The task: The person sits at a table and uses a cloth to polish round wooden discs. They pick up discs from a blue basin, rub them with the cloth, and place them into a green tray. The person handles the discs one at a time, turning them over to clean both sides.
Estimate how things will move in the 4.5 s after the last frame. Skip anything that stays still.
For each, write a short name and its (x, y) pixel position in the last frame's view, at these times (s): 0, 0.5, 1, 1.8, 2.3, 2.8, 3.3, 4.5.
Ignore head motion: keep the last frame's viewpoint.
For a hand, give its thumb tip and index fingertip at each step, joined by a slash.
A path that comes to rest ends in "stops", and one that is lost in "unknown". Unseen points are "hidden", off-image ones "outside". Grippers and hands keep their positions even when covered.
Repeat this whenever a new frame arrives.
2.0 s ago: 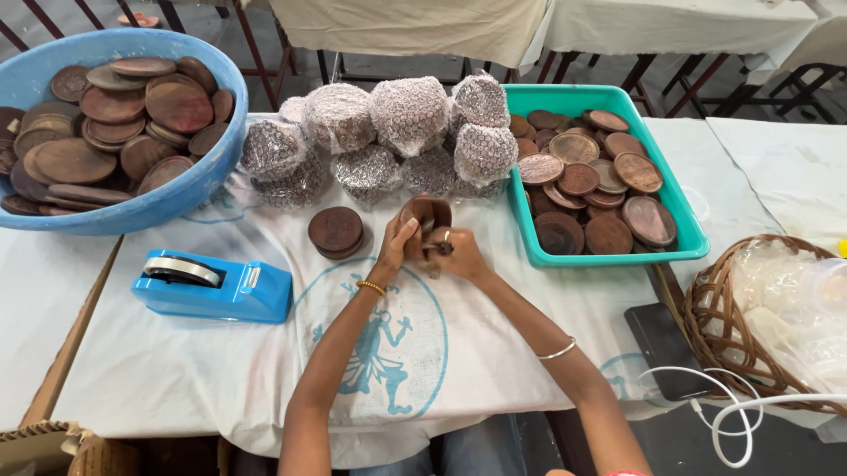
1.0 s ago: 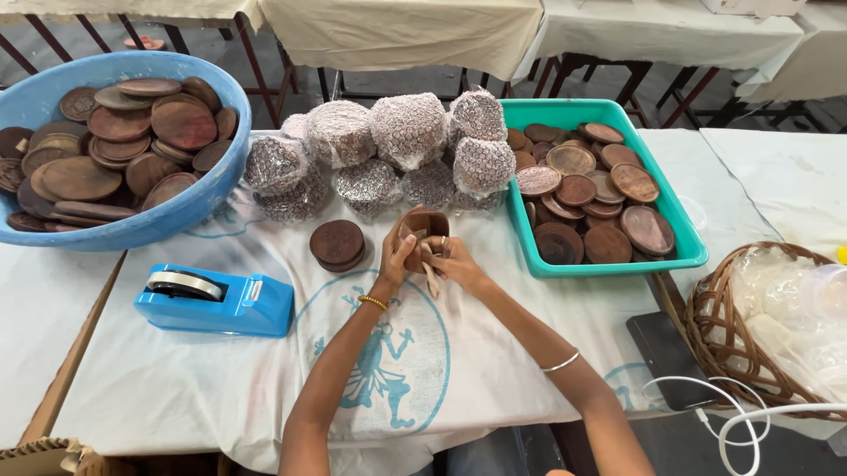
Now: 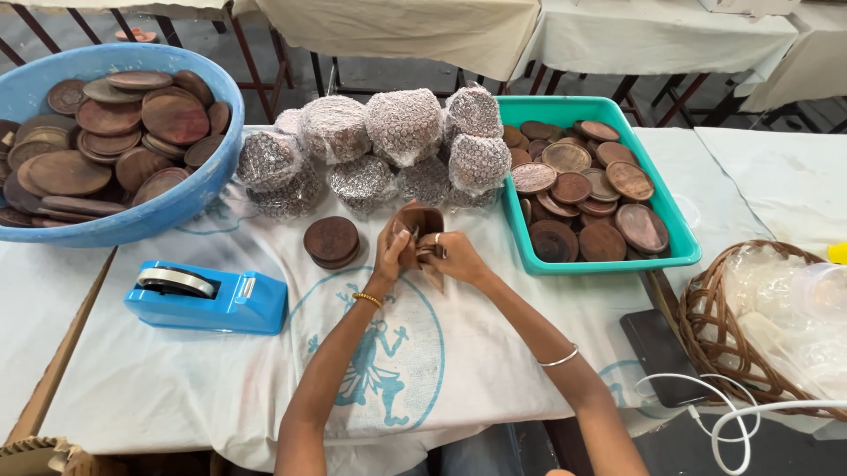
beige polishing cloth: (430, 259) (429, 229) (432, 237) (435, 252) (436, 230) stops
left hand: (407, 233)/(413, 204) (415, 235)/(419, 206) (418, 234)/(420, 207) (417, 238)/(421, 207) (418, 236)/(426, 208) (414, 232)/(423, 207) (415, 232)/(424, 207) (418, 238)/(428, 213)
right hand: (422, 256)/(418, 247) (437, 238)/(434, 229) (435, 253)/(432, 242) (430, 265)/(426, 253) (436, 244)/(435, 235) (435, 250)/(433, 239) (435, 249)/(434, 239) (442, 243)/(442, 235)

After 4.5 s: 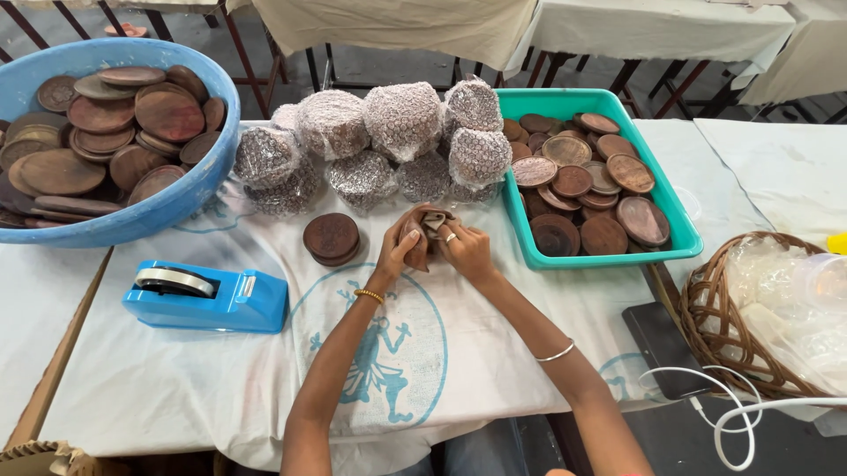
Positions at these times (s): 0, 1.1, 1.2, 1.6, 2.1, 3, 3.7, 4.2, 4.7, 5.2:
wooden coaster holder: (422, 231) (431, 243) (432, 240) (412, 233) (440, 253) stops
beige polishing cloth: (435, 223) (439, 255) (441, 246) (468, 225) (466, 212) (453, 221) (452, 222) (448, 223) (449, 223) (457, 217)
left hand: (417, 232)/(426, 207) (429, 255)/(435, 212) (429, 253)/(434, 210) (377, 217)/(393, 215) (416, 219)/(425, 207) outside outside outside (426, 209)/(411, 165) (353, 232)/(315, 210)
right hand: (441, 236)/(441, 228) (429, 262)/(425, 256) (435, 251)/(432, 247) (472, 216)/(476, 209) (474, 223)/(476, 212) (468, 232)/(465, 222) (468, 233)/(463, 223) (462, 231)/(458, 222) (462, 232)/(460, 220) (465, 228)/(464, 218)

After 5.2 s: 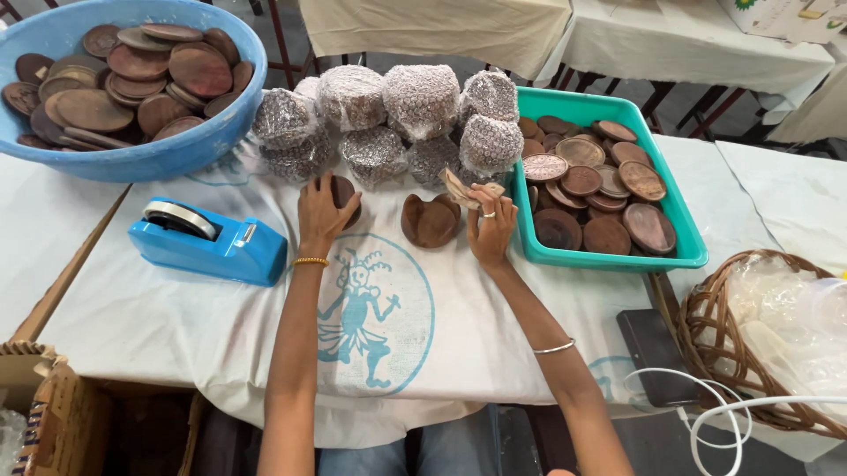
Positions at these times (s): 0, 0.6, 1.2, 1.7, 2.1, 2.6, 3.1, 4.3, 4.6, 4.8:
beige polishing cloth: (464, 192) (455, 197) (470, 192) (439, 187) (414, 184) hidden hidden (394, 185) (406, 165) (375, 198)
stack of dark wooden discs: (333, 200) (336, 234) stops
brown wooden disc: hidden (342, 197) (370, 167) (430, 206) (410, 211) (425, 216) hidden hidden (400, 195) (421, 202)
left hand: (363, 200)/(330, 174) (372, 227)/(334, 183) (395, 179)/(358, 140) (394, 188)/(445, 182) (385, 198)/(415, 189) (400, 199)/(434, 196) (390, 192)/(428, 182) (394, 197)/(413, 198) (368, 188)/(402, 172) (386, 187)/(418, 174)
right hand: (471, 205)/(471, 193) (466, 209)/(462, 194) (474, 198)/(486, 195) (391, 223)/(382, 201) (415, 190)/(413, 172) (431, 188)/(423, 172) (401, 213)/(392, 191) (400, 212)/(390, 190) (415, 200)/(410, 171) (390, 224)/(373, 208)

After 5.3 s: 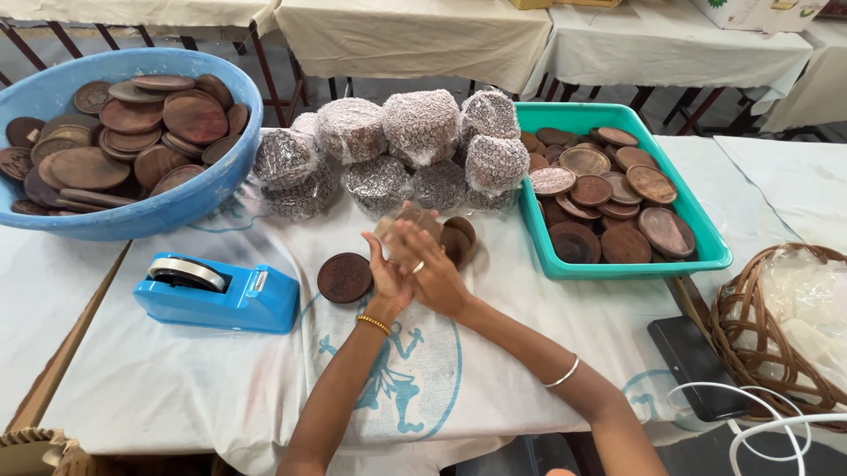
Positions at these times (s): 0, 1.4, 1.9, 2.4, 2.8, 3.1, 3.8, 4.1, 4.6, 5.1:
beige polishing cloth: (396, 227) (427, 246) (391, 242) (398, 232) (423, 231) (399, 256) (413, 240) (400, 258) (408, 252) (415, 250)
brown wooden disc: (417, 235) (424, 250) (388, 241) (407, 247) (424, 254) (405, 241) (415, 252) (399, 239) (401, 243) (405, 244)
left hand: (358, 235)/(416, 216) (395, 236)/(428, 226) (349, 236)/(399, 209) (370, 228)/(417, 215) (380, 234)/(428, 221) (363, 230)/(419, 210) (375, 233)/(422, 218) (361, 232)/(408, 213) (367, 233)/(412, 214) (370, 233)/(411, 219)
right hand: (404, 265)/(391, 237) (421, 246)/(417, 233) (401, 266)/(391, 238) (413, 252)/(405, 227) (435, 240)/(425, 230) (403, 268)/(403, 251) (419, 245)/(415, 228) (406, 270)/(400, 245) (417, 260)/(413, 237) (421, 261)/(421, 235)

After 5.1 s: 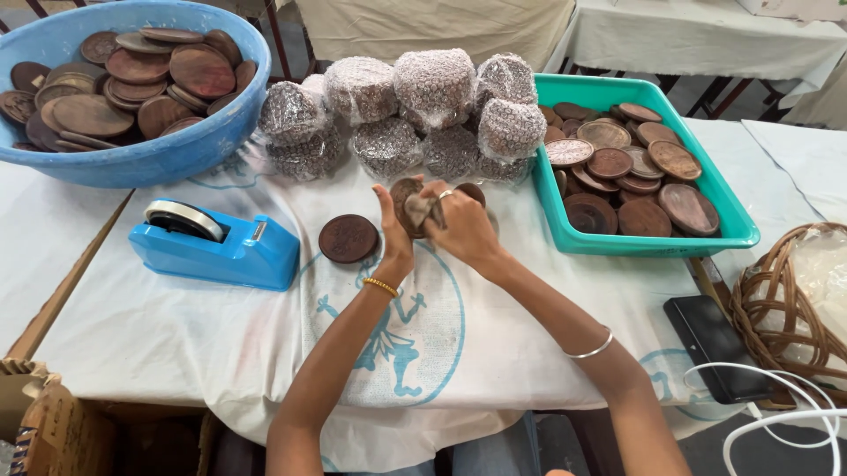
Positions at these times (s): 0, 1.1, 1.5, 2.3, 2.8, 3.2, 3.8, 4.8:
beige polishing cloth: (422, 209) (412, 229) (414, 222) (434, 190) (432, 185) (419, 210) (440, 195) (445, 200)
brown wooden disc: (412, 206) (413, 202) (417, 202) (424, 210) (429, 211) (424, 205) (425, 205) (434, 211)
left hand: (376, 190)/(419, 182) (371, 191)/(428, 175) (379, 189)/(431, 179) (384, 191)/(428, 180) (390, 193)/(436, 182) (389, 185)/(437, 180) (385, 182)/(435, 173) (399, 189)/(441, 183)
right hand: (428, 220)/(428, 193) (416, 229)/(410, 208) (421, 226)/(421, 206) (441, 200)/(446, 178) (438, 197)/(439, 183) (426, 212)/(425, 190) (446, 197)/(449, 177) (449, 202)/(459, 183)

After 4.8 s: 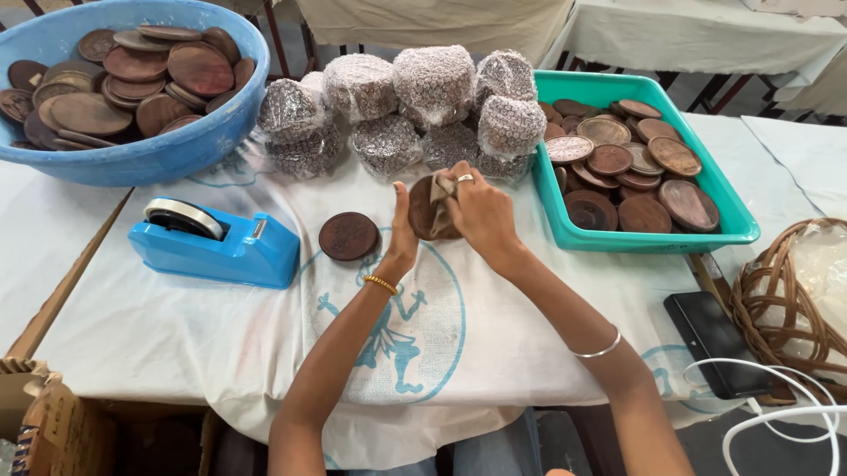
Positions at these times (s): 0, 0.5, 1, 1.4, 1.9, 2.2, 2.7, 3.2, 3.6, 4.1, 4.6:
beige polishing cloth: (443, 197) (440, 189) (491, 171) (495, 175) (493, 177) (493, 177) (493, 179) (500, 178) (503, 176) (450, 200) (462, 189)
stack of dark wooden discs: (348, 237) (348, 237) (348, 237) (348, 237) (353, 239) (352, 231) (333, 212) stops
brown wooden disc: (431, 208) (432, 203) (439, 192) (463, 206) (457, 210) (457, 210) (457, 210) (457, 210) (457, 210) hidden hidden
brown wooden disc: hidden hidden hidden hidden hidden hidden (361, 232) (361, 232) (387, 231) (443, 185) (452, 206)
left hand: (397, 185)/(440, 179) (400, 184)/(435, 176) (426, 166)/(431, 155) (459, 184)/(458, 177) (379, 253)/(356, 200) (364, 261)/(352, 203) (362, 220)/(324, 178) (381, 264)/(365, 212) (405, 261)/(383, 214) (406, 182)/(458, 162) (422, 189)/(461, 176)
right hand: (447, 198)/(457, 179) (437, 189)/(439, 167) (490, 180)/(500, 161) (494, 186)/(500, 166) (495, 188)/(501, 168) (496, 188)/(503, 168) (494, 189)/(500, 170) (501, 183)/(511, 165) (501, 177)/(516, 162) (447, 216)/(450, 204) (465, 195)/(469, 179)

